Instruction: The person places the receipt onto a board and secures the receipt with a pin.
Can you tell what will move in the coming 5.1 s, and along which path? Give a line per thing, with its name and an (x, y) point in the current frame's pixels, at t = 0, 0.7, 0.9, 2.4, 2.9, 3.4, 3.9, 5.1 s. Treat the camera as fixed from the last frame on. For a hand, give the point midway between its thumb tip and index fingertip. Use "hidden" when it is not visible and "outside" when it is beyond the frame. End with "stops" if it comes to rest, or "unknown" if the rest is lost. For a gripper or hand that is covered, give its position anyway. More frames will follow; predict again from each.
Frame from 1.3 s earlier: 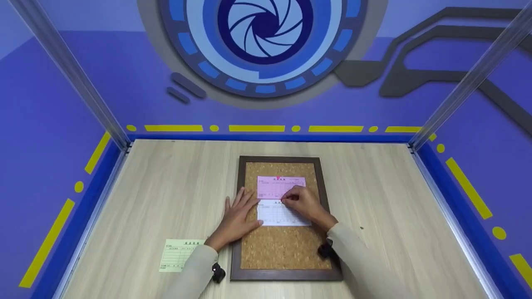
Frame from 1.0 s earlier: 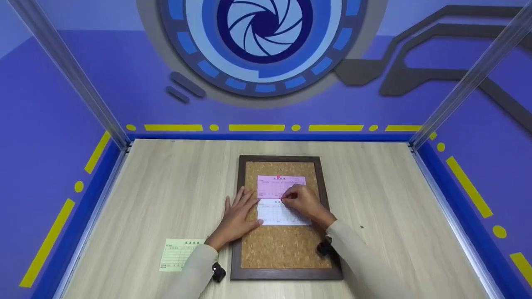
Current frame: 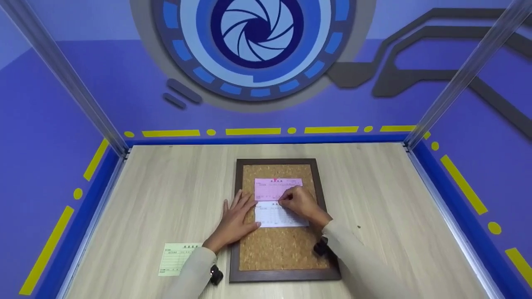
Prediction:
right hand: (283, 206) (292, 195) (298, 195) (317, 200) (320, 201) stops

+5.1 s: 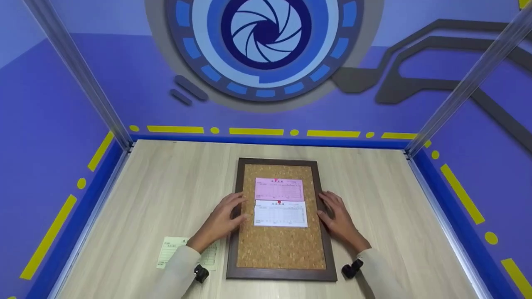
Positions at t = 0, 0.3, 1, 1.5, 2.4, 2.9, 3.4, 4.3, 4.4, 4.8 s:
green receipt: (175, 248) (175, 248) (175, 248) (175, 248) (175, 248) (175, 248) (187, 247) (189, 233) stops
left hand: (250, 209) (241, 212) (214, 225) (203, 232) (182, 242) (175, 243) (171, 242) (168, 238) (168, 236) (170, 232)

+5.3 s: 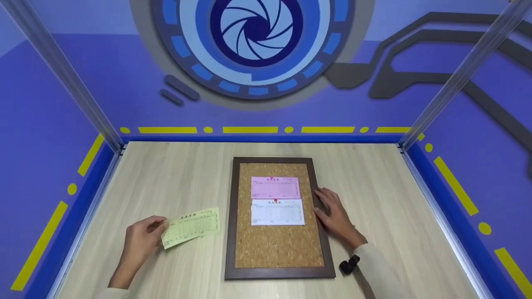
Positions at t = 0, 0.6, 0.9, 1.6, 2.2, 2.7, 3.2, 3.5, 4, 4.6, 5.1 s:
green receipt: (190, 228) (193, 221) (194, 217) (205, 216) (212, 217) (219, 215) (229, 215) (234, 215) (242, 216) (250, 217) (258, 221)
left hand: (172, 225) (174, 219) (174, 216) (186, 214) (194, 214) (201, 213) (212, 212) (218, 211) (226, 211) (233, 212) (240, 214)
right hand: (317, 202) (317, 202) (317, 202) (317, 202) (317, 202) (317, 201) (313, 205) (308, 209) (303, 215) (296, 224) (291, 227)

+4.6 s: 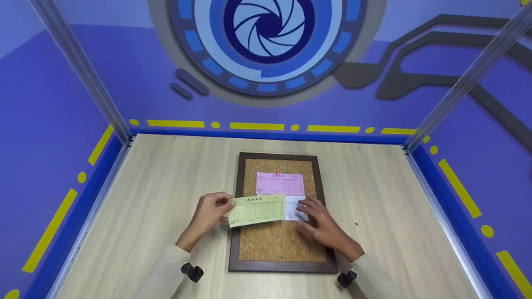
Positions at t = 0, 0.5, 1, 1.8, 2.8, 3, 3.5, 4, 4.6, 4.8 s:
green receipt: (256, 210) (263, 214) (270, 219) (280, 228) (284, 236) stops
left hand: (239, 205) (246, 207) (252, 212) (260, 221) (263, 228) stops
right hand: (300, 219) (296, 222) (299, 226) (308, 236) (312, 247) (313, 246) (312, 246) (313, 244) (322, 235) (324, 233)

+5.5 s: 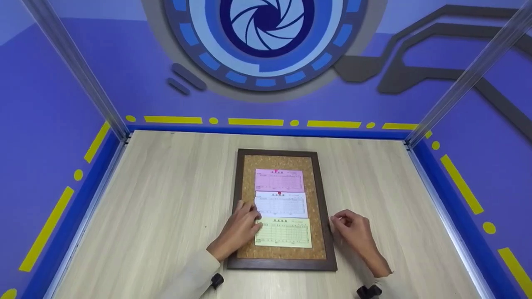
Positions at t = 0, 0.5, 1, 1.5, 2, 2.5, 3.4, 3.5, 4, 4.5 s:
right hand: (335, 222) (339, 219) (341, 217) (349, 214) (355, 215) (356, 220) stops

